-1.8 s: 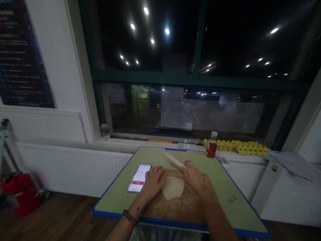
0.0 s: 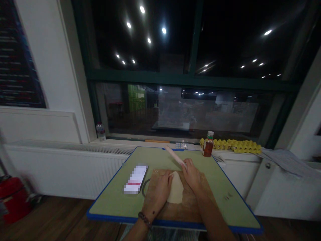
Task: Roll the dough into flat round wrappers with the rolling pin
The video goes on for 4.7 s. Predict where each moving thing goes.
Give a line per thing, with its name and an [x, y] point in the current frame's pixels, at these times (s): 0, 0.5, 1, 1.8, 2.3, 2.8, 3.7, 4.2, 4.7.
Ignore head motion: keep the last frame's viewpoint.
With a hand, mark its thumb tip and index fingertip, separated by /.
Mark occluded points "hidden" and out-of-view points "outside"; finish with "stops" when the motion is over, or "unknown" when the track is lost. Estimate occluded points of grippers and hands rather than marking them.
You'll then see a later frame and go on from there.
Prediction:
wooden rolling pin: [181, 162] [180, 162] [181, 163] [180, 164] [180, 164] [180, 172] [178, 183] [178, 180] [178, 180]
left hand: [172, 175]/[172, 177] [173, 187]/[173, 175] [174, 186]/[170, 173] [186, 198]/[181, 182] [185, 201]/[178, 186] [184, 204]/[180, 186] [170, 174]/[169, 169] [171, 173]/[170, 171] [175, 178]/[172, 173]
right hand: [184, 164]/[184, 165] [183, 164]/[183, 165] [183, 165]/[183, 165] [183, 165]/[183, 166] [182, 166]/[183, 166] [182, 173]/[184, 173] [182, 178]/[182, 174] unknown

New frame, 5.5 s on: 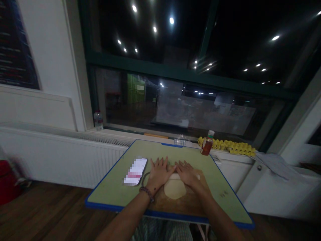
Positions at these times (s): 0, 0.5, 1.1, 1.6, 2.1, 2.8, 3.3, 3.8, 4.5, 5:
wooden rolling pin: [178, 177] [177, 178] [177, 174] [178, 176] [179, 178] [179, 173] [179, 173] [180, 176] [188, 163] [187, 165]
left hand: [175, 168]/[167, 158] [176, 173]/[170, 161] [174, 169]/[171, 162] [173, 165]/[170, 157] [175, 172]/[174, 166] [173, 164]/[172, 159] [174, 165]/[173, 161] [172, 165]/[169, 156] [179, 182]/[177, 173] [178, 181]/[169, 171]

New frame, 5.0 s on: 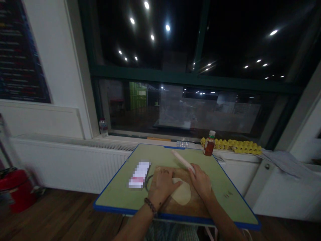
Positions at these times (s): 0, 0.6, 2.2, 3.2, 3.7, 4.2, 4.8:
wooden rolling pin: [189, 166] [182, 180] [180, 178] [178, 176] [181, 184] [180, 180] [181, 179]
left hand: [181, 182]/[172, 173] [166, 170]/[163, 170] [172, 169]/[170, 159] [171, 166]/[170, 160] [177, 182]/[178, 172] [176, 174]/[176, 169] [174, 170]/[175, 164]
right hand: [190, 169]/[189, 167] [181, 181]/[181, 177] [182, 170]/[179, 168] [182, 168]/[178, 164] [187, 180]/[182, 172] [181, 174]/[179, 169] [184, 172]/[181, 168]

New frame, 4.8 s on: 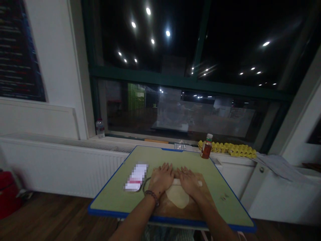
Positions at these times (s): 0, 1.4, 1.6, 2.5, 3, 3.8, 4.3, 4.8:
wooden rolling pin: [179, 182] [179, 178] [181, 175] [189, 171] [189, 171] [189, 171] [188, 171] [184, 175]
flat round dough wrapper: [178, 193] [178, 193] [180, 196] [175, 195] [173, 186] stops
left hand: [172, 172]/[172, 167] [177, 190]/[182, 181] [185, 202]/[193, 195] [176, 186]/[174, 187] [171, 177]/[168, 182] [174, 185]/[173, 185] [173, 180]/[173, 181] [161, 178]/[158, 174]
right hand: [182, 175]/[179, 171] [177, 182]/[175, 177] [180, 175]/[179, 174] [186, 169]/[186, 167] [185, 170]/[186, 167] [185, 170]/[185, 167] [184, 170]/[185, 167] [180, 174]/[180, 172]

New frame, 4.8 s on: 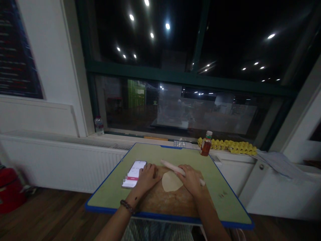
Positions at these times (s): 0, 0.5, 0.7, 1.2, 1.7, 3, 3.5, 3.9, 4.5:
wooden rolling pin: [183, 172] [177, 179] [178, 178] [179, 180] [178, 176] [175, 175] [178, 179] stops
left hand: [159, 175]/[157, 171] [169, 169]/[168, 165] [170, 170]/[168, 169] [168, 173]/[168, 162] [165, 168]/[163, 156] [168, 168]/[166, 160] [174, 172]/[172, 165] [175, 173]/[173, 167] [174, 176]/[175, 169]
right hand: [178, 172]/[178, 169] [178, 171]/[174, 172] [178, 170]/[176, 168] [181, 176]/[175, 170] [177, 170]/[172, 165] [174, 168]/[171, 163] [179, 173]/[175, 170] [180, 176]/[176, 172] [180, 173]/[177, 168]

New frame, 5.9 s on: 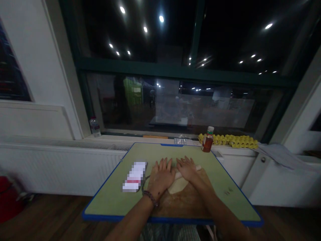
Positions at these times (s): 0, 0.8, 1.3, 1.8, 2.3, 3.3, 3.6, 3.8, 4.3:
wooden rolling pin: [180, 174] [179, 174] [183, 182] [186, 171] [181, 166] [181, 178] [181, 178] [181, 183] [181, 180]
left hand: [173, 170]/[171, 160] [173, 168]/[171, 159] [176, 175]/[175, 165] [167, 173]/[165, 168] [169, 181]/[168, 179] [173, 166]/[171, 163] [172, 168]/[168, 162] [174, 175]/[172, 166] [174, 171]/[170, 161]

